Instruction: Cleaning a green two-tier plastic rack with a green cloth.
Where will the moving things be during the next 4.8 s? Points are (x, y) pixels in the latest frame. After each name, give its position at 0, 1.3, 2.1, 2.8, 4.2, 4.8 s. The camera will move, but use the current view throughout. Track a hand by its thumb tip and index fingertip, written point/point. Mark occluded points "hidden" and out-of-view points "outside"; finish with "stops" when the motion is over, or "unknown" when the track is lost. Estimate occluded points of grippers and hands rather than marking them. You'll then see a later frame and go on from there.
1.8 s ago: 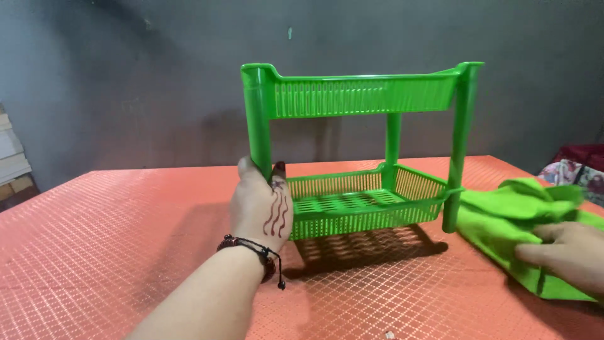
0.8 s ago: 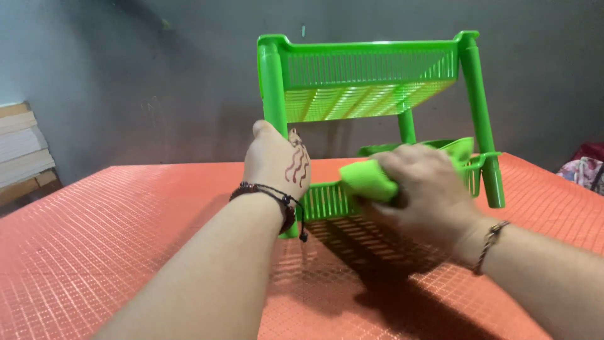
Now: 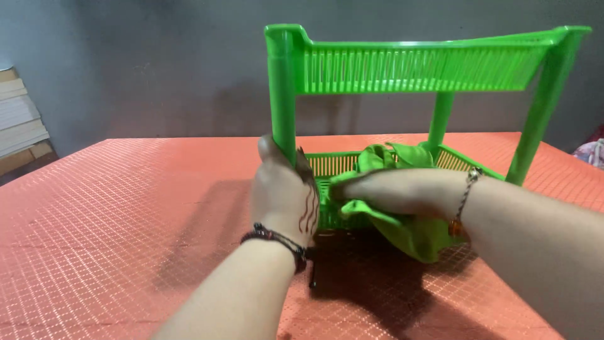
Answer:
green two-tier plastic rack: (411, 127) (389, 131) (393, 128) (388, 142) (400, 123) (389, 131)
green cloth: (392, 198) (379, 189) (388, 186) (413, 188) (336, 195) (402, 184)
left hand: (293, 150)/(280, 158) (281, 184)/(274, 154) (304, 185)/(285, 159) (307, 189)/(286, 170) (310, 186)/(285, 162) (305, 185)/(287, 163)
right hand: (344, 194)/(351, 213) (344, 191)/(352, 184) (371, 196)/(368, 193) (402, 190)/(395, 169) (310, 194)/(311, 182) (384, 176)/(387, 176)

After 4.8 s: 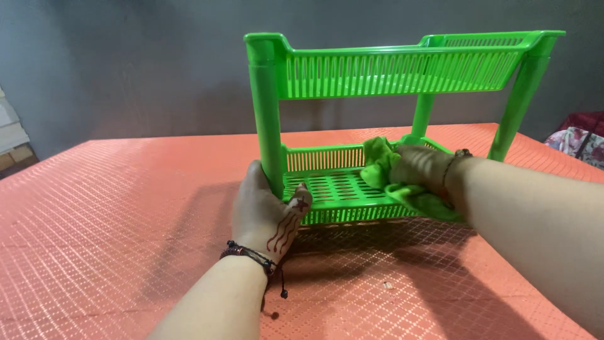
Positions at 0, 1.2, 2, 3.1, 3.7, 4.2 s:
green cloth: (401, 179) (364, 209) (409, 189) (359, 189) (395, 165) (336, 191)
left hand: (300, 186)/(281, 163) (299, 190)/(278, 161) (316, 207)/(290, 181) (319, 211)/(305, 188) (319, 208)/(303, 188) (315, 204)/(302, 180)
right hand: (382, 172)/(385, 171) (348, 220)/(342, 182) (381, 213)/(382, 172) (321, 168)/(327, 169) (385, 180)/(383, 162) (301, 187)/(303, 171)

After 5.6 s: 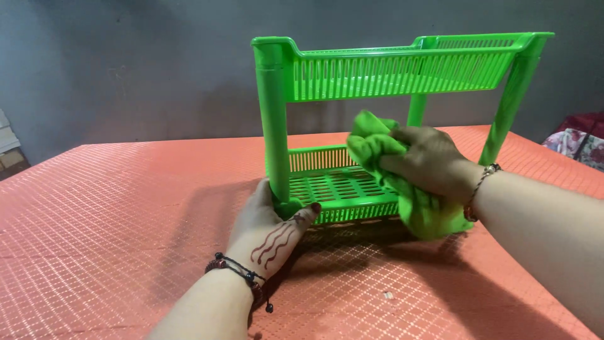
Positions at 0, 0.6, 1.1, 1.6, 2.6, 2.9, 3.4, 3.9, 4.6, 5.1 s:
green two-tier plastic rack: (387, 123) (392, 126) (377, 96) (371, 93) (364, 139) (365, 142) (363, 142) (354, 146) stops
green cloth: (406, 175) (409, 203) (436, 152) (332, 107) (355, 109) (415, 99) (366, 81) (410, 104) (361, 107) (421, 88)
left hand: (314, 209)/(300, 189) (307, 201)/(293, 182) (316, 181)/(286, 154) (301, 87)/(299, 98) (304, 73)/(325, 90) (297, 75)/(311, 91) (299, 62)/(316, 81) (286, 76)/(303, 94) (290, 68)/(327, 76) (281, 75)/(302, 90)
right hand: (380, 164)/(385, 140) (369, 222)/(370, 173) (419, 170)/(410, 131) (314, 98)/(323, 76) (322, 90)/(336, 58) (380, 74)/(392, 49) (347, 55)/(363, 33) (381, 73)/(392, 60) (332, 90)/(345, 63) (396, 49)/(403, 49)

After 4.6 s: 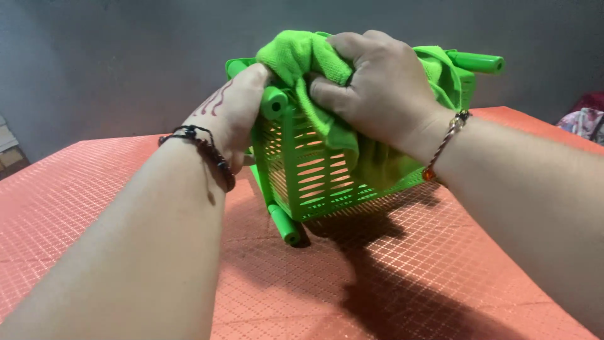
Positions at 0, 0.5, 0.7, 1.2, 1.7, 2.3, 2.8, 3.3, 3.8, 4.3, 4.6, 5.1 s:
green two-tier plastic rack: (344, 137) (340, 136) (339, 138) (337, 139) (339, 142) (327, 141) (330, 139) (342, 139) (334, 131) (342, 133) stops
green cloth: (349, 99) (410, 77) (333, 101) (415, 85) (344, 95) (404, 87) (414, 92) (366, 101) (377, 67) (447, 86) (434, 81) (406, 85)
left hand: (273, 61)/(312, 68) (265, 69)/(288, 84) (270, 51)/(303, 71) (268, 61)/(289, 87) (274, 56)/(306, 76) (244, 77)/(270, 79) (249, 76)/(267, 86) (270, 63)/(309, 80) (266, 58)/(287, 78) (280, 69)/(294, 94) (279, 66)/(293, 90) (274, 53)/(293, 83)
right hand: (318, 82)/(330, 54) (383, 38)/(391, 38) (302, 70)/(319, 53) (406, 53)/(418, 44) (320, 88)/(334, 53) (389, 66)/(409, 56) (398, 76)/(414, 68) (334, 99)/(347, 70) (358, 49)/(377, 44) (423, 71)/(443, 63) (415, 63)/(438, 42) (382, 80)/(396, 57)

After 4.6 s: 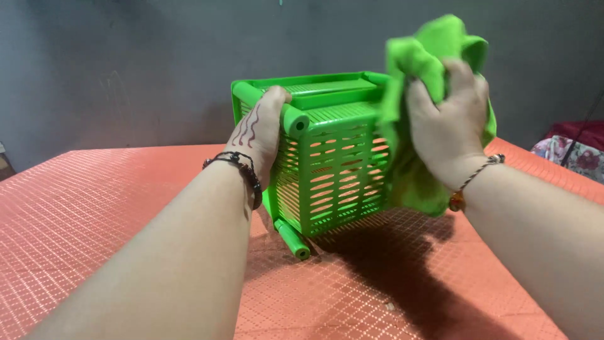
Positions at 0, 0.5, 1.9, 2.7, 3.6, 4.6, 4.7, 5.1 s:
green two-tier plastic rack: (344, 156) (343, 155) (340, 150) (344, 141) (347, 122) (359, 105) (358, 112) (345, 114)
green cloth: (429, 109) (404, 113) (448, 155) (453, 134) (465, 117) (429, 91) (377, 99) (422, 89)
left hand: (283, 91)/(295, 113) (280, 80)/(296, 107) (294, 165)/(301, 147) (317, 173)/(297, 134) (328, 116)/(318, 70) (319, 89)/(326, 86) (320, 95)/(327, 88) (320, 109)/(321, 101)
right hand: (412, 91)/(434, 73) (381, 107)/(395, 86) (439, 159)/(461, 139) (435, 146)/(457, 116) (467, 77)/(481, 47) (387, 33)/(396, 2) (334, 79)/(348, 31) (393, 63)/(411, 27)

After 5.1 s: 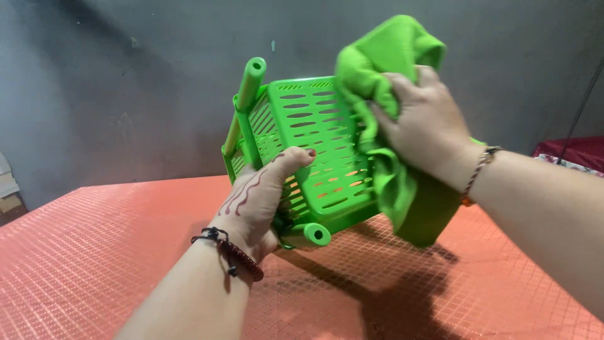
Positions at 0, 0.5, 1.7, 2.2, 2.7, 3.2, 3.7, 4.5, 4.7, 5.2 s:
green two-tier plastic rack: (330, 156) (327, 151) (333, 157) (332, 153) (338, 142) (338, 147) (349, 146) (333, 148) (338, 145) (348, 145)
green cloth: (401, 127) (394, 114) (409, 109) (376, 125) (426, 105) (379, 119) (441, 112) (371, 135) (396, 127) (441, 115)
left hand: (307, 153)/(309, 144) (296, 116)/(315, 129) (279, 92)/(280, 98) (278, 87)/(312, 98) (281, 80)/(282, 87) (289, 94)/(291, 104) (291, 81)/(292, 91) (288, 85)/(288, 91) (290, 93)/(290, 101) (293, 78)/(296, 88)
right hand: (373, 107)/(385, 76) (374, 57)/(378, 41) (386, 69)/(388, 36) (333, 93)/(338, 77) (395, 130)/(393, 118) (346, 83)/(337, 63) (428, 78)/(426, 63) (330, 90)/(331, 91) (357, 86)/(356, 82) (422, 81)/(422, 75)

